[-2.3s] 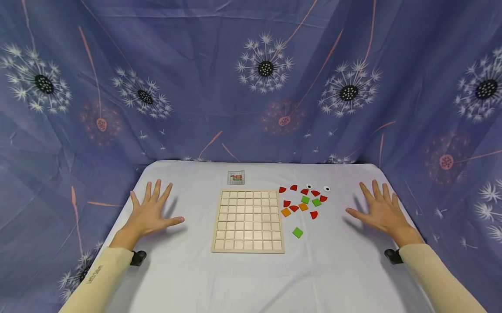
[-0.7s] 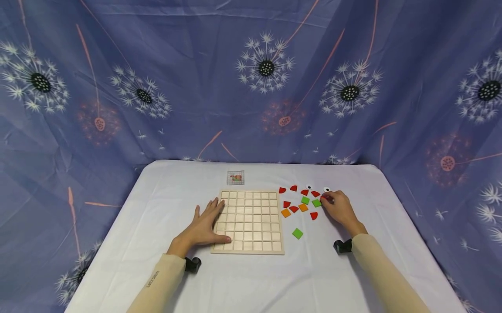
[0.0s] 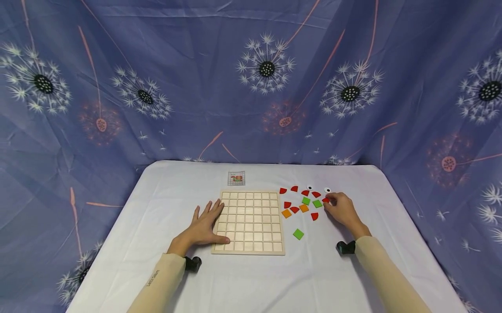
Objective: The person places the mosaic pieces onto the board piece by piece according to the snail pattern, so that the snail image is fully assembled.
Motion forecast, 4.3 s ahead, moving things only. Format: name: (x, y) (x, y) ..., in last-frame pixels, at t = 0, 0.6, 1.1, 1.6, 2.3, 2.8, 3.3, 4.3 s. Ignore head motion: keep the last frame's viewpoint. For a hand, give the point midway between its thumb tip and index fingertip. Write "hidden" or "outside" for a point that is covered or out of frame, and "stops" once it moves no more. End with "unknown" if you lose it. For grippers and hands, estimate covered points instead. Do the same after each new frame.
red quarter-circle mosaic piece: (327, 200) (309, 195) (284, 200) (268, 209) stops
right hand: (327, 201) (311, 197) (284, 202) (268, 210) (265, 211) (267, 211) (265, 212) (285, 189)

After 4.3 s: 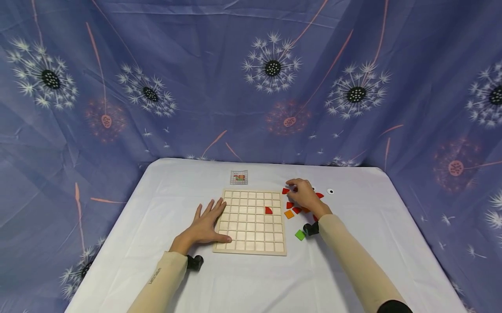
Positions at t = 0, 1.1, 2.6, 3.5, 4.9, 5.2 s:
red quarter-circle mosaic piece: (285, 191) (286, 198) (269, 219) stops
right hand: (288, 189) (287, 199) (268, 220) (286, 203) (288, 218) (285, 213)

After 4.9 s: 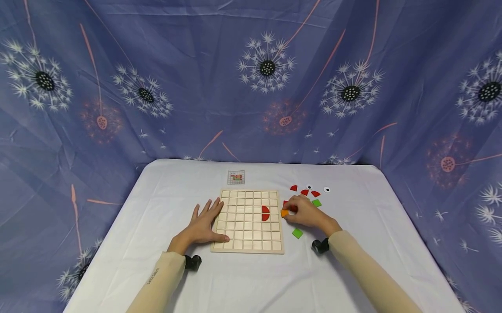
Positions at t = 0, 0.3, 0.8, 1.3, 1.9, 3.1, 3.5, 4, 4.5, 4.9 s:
orange square mosaic piece: (285, 213) (283, 209) (268, 206) (258, 209) stops
orange square mosaic piece: (303, 208) (303, 208) (303, 208) (303, 208) (303, 208) (304, 209) (301, 208) (284, 209) (270, 213) (261, 216)
right hand: (285, 217) (282, 212) (267, 209) (256, 211) (255, 212) (304, 211) (300, 210) (284, 211) (269, 216) (259, 219)

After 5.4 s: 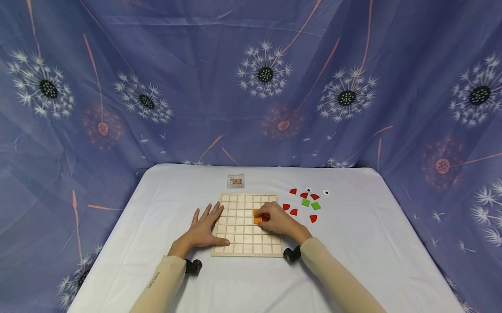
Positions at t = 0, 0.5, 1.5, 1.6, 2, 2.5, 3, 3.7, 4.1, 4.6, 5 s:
red quarter-circle mosaic piece: (293, 191) (293, 191) (293, 191) (293, 191) (293, 191) (291, 192) (272, 194) (250, 207) (248, 211) stops
right hand: (256, 224) (255, 225) (287, 193) (291, 191) (295, 191) (291, 194) (272, 196) (249, 209) (248, 214) stops

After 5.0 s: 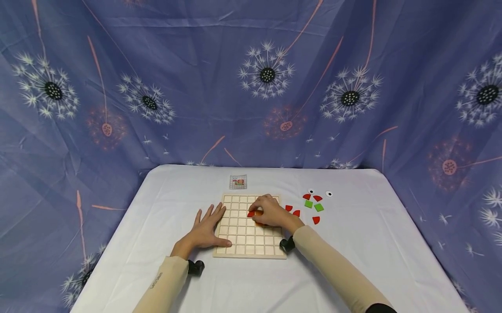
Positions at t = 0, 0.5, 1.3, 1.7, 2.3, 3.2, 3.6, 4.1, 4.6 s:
red quarter-circle mosaic piece: (289, 208) (289, 208) (289, 208) (289, 208) (288, 211) (288, 212) (284, 209) (265, 215) (254, 219)
right hand: (250, 217) (250, 217) (266, 210) (285, 209) (290, 214) (290, 215) (285, 213) (265, 217) (254, 222)

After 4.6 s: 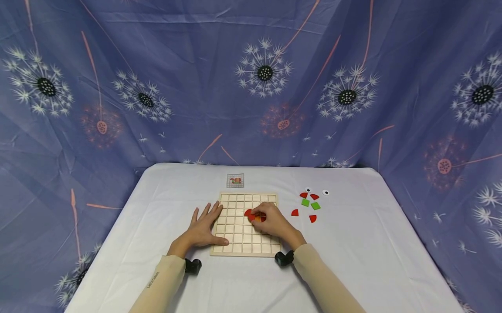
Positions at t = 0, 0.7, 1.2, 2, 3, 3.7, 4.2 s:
red quarter-circle mosaic piece: (295, 213) (295, 213) (295, 213) hidden (295, 214) (296, 218) (278, 220)
right hand: (251, 220) (247, 223) (247, 222) (275, 222) (296, 214) (294, 221) (276, 225)

